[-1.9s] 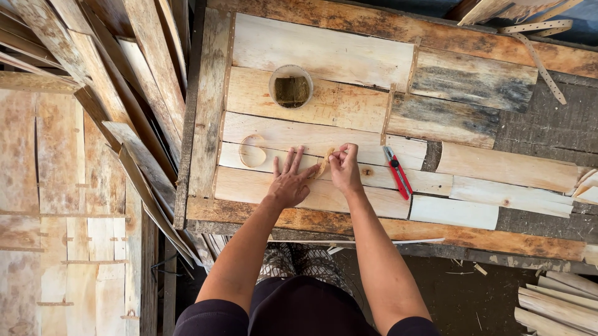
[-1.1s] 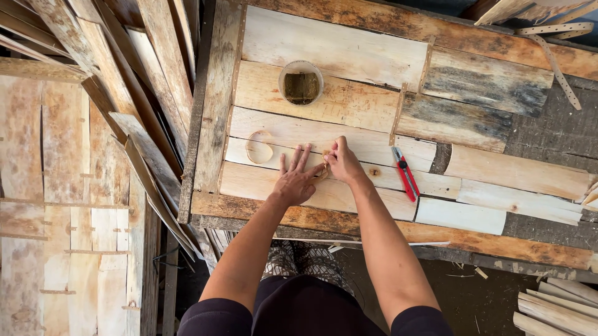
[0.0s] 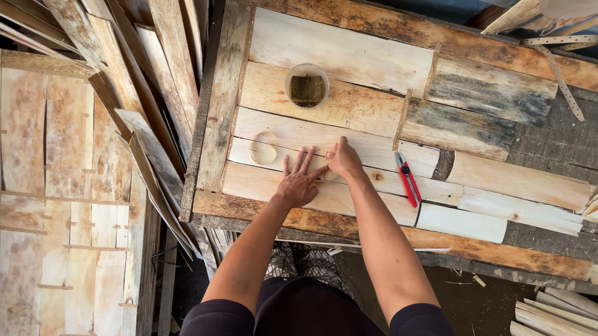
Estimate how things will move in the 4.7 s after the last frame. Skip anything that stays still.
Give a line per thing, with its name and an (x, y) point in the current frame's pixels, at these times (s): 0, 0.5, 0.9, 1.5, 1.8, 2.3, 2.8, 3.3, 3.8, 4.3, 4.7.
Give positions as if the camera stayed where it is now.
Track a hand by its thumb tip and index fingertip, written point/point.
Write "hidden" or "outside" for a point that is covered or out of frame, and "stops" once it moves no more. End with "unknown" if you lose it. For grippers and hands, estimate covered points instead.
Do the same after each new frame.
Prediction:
left hand: (312, 189)/(329, 166) (311, 189)/(328, 167) (311, 189)/(329, 167) (313, 189)/(329, 168) (314, 190)/(327, 165) (314, 190)/(311, 178) (313, 191)/(311, 179) (313, 190)/(313, 178) (318, 192)/(317, 190) (326, 207)/(323, 206) (330, 205)/(330, 205)
right hand: (328, 153)/(338, 149) (326, 154)/(341, 150) (328, 153)/(334, 161) (326, 152)/(345, 153) stops

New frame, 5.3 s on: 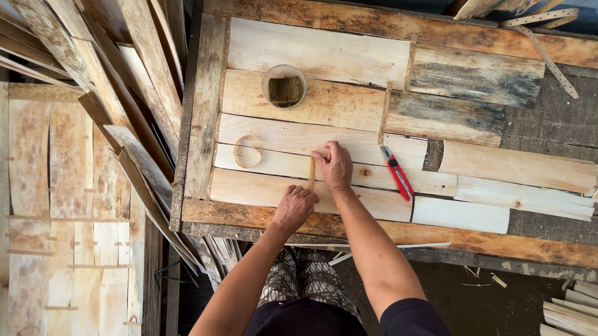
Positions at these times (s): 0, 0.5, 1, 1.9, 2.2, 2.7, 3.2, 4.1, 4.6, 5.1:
left hand: (314, 202)/(314, 202) (308, 203)/(309, 198) (303, 179)/(310, 159) (302, 181)/(314, 159) (300, 178)/(313, 158) (298, 181)/(312, 161) (295, 180)/(316, 167) (303, 180)/(309, 161) stops
right hand: (310, 153)/(326, 148) (310, 153)/(325, 147) (311, 154)/(327, 147) (312, 155)/(327, 148) (313, 154)/(327, 148) (313, 153)/(327, 147) (313, 154)/(327, 148) (313, 152)/(327, 150) (310, 151)/(328, 147) (311, 168)/(325, 151)

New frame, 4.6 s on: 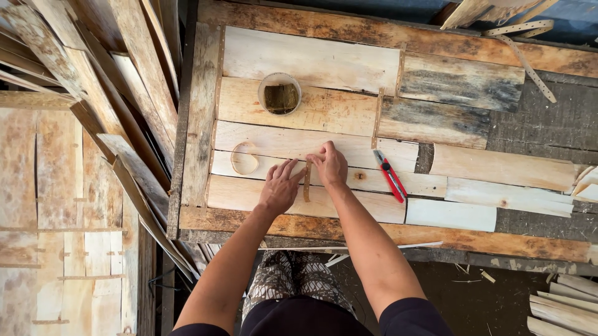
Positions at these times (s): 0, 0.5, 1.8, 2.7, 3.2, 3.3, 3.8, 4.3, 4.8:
left hand: (295, 187)/(304, 168) (296, 187)/(302, 167) (297, 196)/(303, 171) (298, 196)/(306, 175) (299, 196)/(307, 176) (299, 197)/(307, 176) (299, 198)/(304, 175) (300, 195)/(302, 171) (310, 206)/(302, 212)
right hand: (305, 156)/(324, 152) (307, 173)/(321, 157) (306, 182)/(317, 182) (307, 209)/(308, 206) (307, 206)/(312, 205) (309, 190)/(315, 190) (305, 187)/(320, 185) (301, 192)/(319, 183) (302, 191)/(321, 181)

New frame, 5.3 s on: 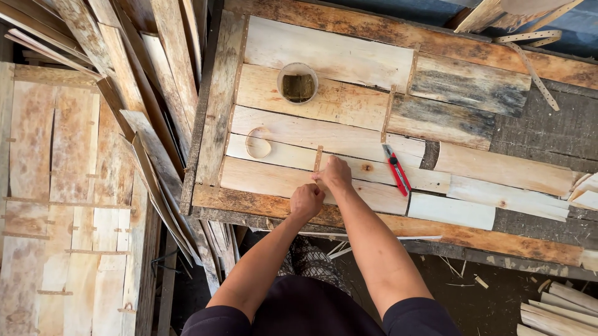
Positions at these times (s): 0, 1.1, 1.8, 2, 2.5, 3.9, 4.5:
short brown paper tape piece: hidden (291, 172) (301, 179) (307, 190) (305, 202) (279, 105) (268, 96)
clear plastic cup with sponge: (297, 84) (297, 84) (297, 84) (297, 84) (297, 84) (297, 84) (266, 94)
left hand: (321, 193)/(319, 198) (293, 179)/(289, 179) (300, 187)/(296, 188) (306, 195)/(302, 197) (303, 208)/(298, 209) (265, 96)/(259, 87) (265, 97)/(248, 89)
right hand: (309, 178)/(329, 167) (312, 167)/(327, 170) (316, 183)/(319, 176) (311, 193)/(315, 187) (309, 198)/(314, 198) (291, 102)/(295, 105) (271, 94)/(274, 92)

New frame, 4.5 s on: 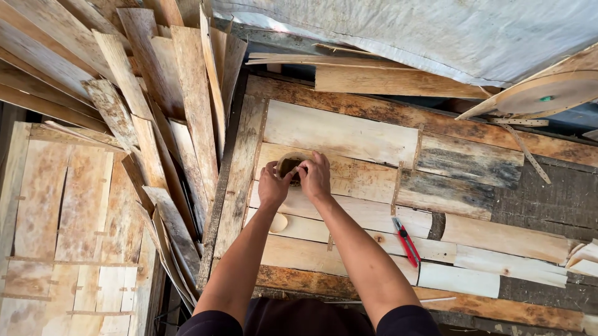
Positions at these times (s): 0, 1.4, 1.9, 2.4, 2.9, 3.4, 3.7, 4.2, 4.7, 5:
short brown paper tape piece: (295, 171) (298, 173) (349, 157) (356, 131) (350, 125) (349, 127) (352, 126) (353, 123) (331, 119) (317, 115)
left hand: (293, 173)/(276, 163) (294, 179)/(278, 167) (333, 168)/(330, 150) (335, 146)/(333, 126) (333, 133)/(338, 111) (337, 133)/(341, 111) (339, 136)/(340, 113) (320, 131)/(319, 108) (322, 131)/(312, 106) (320, 129)/(309, 103)
right hand: (298, 169)/(301, 168) (302, 170)/(307, 168) (356, 151)/(360, 145) (362, 125)/(366, 119) (356, 120)/(359, 114) (356, 121)/(358, 117) (358, 122)/(360, 122) (357, 119)/(360, 119) (337, 113)/(338, 115) (322, 109)/(323, 106)

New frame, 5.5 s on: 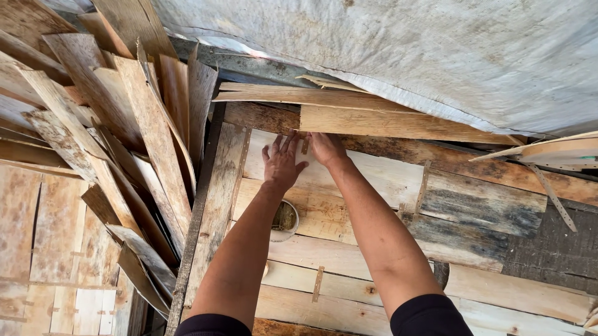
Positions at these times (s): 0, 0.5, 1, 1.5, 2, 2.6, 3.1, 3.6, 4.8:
left hand: (308, 164)/(297, 134) (307, 163)/(297, 133) (307, 164)/(298, 133) (306, 162)/(297, 132) (306, 163)/(297, 131) (306, 163)/(296, 131) (306, 163)/(295, 133) (303, 162)/(294, 137) (304, 153)/(296, 157)
right hand: (314, 141)/(311, 130) (309, 137)/(311, 128) (309, 134)/(308, 131) (309, 114)/(305, 125) (311, 115)/(310, 121) (310, 117)/(314, 115) (311, 117)/(310, 118) (316, 115)/(308, 120) (303, 143)/(311, 132)

